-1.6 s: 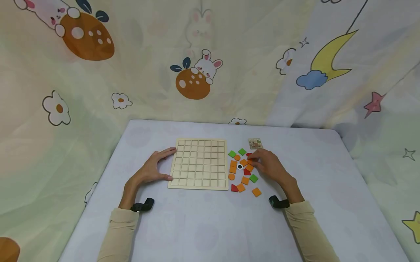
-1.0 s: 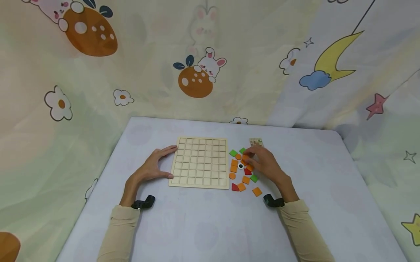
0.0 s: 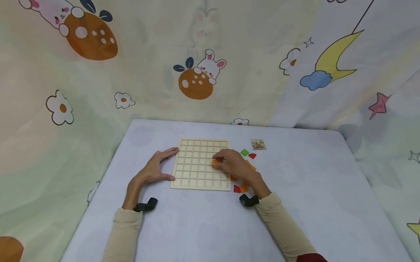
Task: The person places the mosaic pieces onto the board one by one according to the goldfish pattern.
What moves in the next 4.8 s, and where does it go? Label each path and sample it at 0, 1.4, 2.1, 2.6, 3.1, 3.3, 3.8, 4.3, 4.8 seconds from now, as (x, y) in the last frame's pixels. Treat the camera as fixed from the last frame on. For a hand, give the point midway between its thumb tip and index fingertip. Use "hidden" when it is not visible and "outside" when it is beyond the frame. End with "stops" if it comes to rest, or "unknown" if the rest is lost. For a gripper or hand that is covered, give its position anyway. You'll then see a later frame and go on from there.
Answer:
orange round mosaic piece: (215, 162) (184, 166) (181, 167) stops
right hand: (215, 164) (183, 168) (180, 167) (179, 166) (184, 164) (192, 161) (210, 158) (224, 157) (236, 157)

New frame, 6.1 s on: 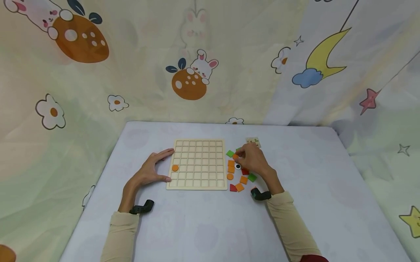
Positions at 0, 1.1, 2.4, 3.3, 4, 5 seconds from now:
orange round mosaic piece: (236, 156) (229, 155) (207, 154) (191, 155) (182, 154) (179, 155)
right hand: (237, 158) (229, 156) (208, 155) (191, 155) (182, 155) (179, 154)

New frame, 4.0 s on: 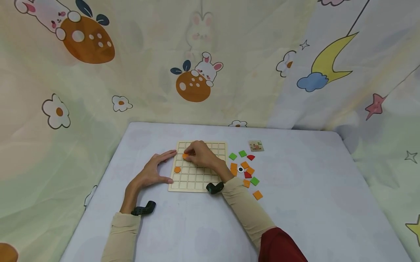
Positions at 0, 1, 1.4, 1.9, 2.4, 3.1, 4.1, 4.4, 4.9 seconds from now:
right hand: (185, 156) (181, 156) (180, 156) (180, 155) (189, 158) (215, 164) (234, 181) stops

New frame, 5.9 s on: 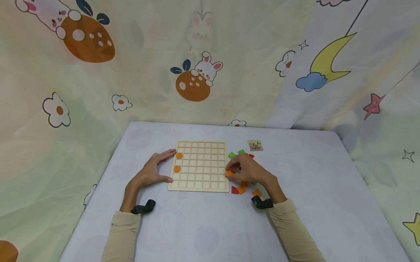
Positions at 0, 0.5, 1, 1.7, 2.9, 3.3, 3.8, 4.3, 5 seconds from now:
orange round mosaic piece: (228, 173) (217, 171) (204, 172) (187, 175) (184, 176) stops
right hand: (229, 176) (217, 173) (203, 173) (188, 177) (184, 177) (195, 174) (212, 170) (226, 168) (232, 170)

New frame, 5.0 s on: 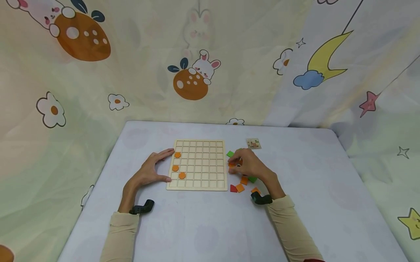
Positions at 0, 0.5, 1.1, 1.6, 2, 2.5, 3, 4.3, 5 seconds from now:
red quarter-circle mosaic piece: (245, 173) (245, 173) (245, 173) (245, 173) (245, 173) (245, 173) (245, 172) (244, 170) (222, 171)
right hand: (230, 168) (232, 168) (237, 166) (241, 164) (243, 163) (245, 162) (246, 170) (242, 173) (221, 174)

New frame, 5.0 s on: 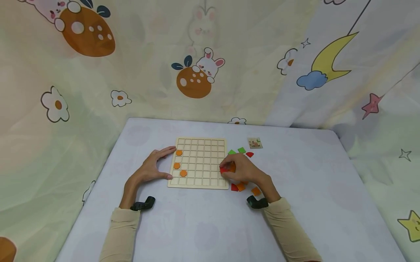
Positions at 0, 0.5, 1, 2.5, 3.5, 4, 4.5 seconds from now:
red quarter-circle mosaic piece: (224, 170) (208, 170) (198, 171) (192, 173) stops
right hand: (223, 173) (207, 172) (197, 172) (192, 176) (195, 177) (218, 167) (237, 165)

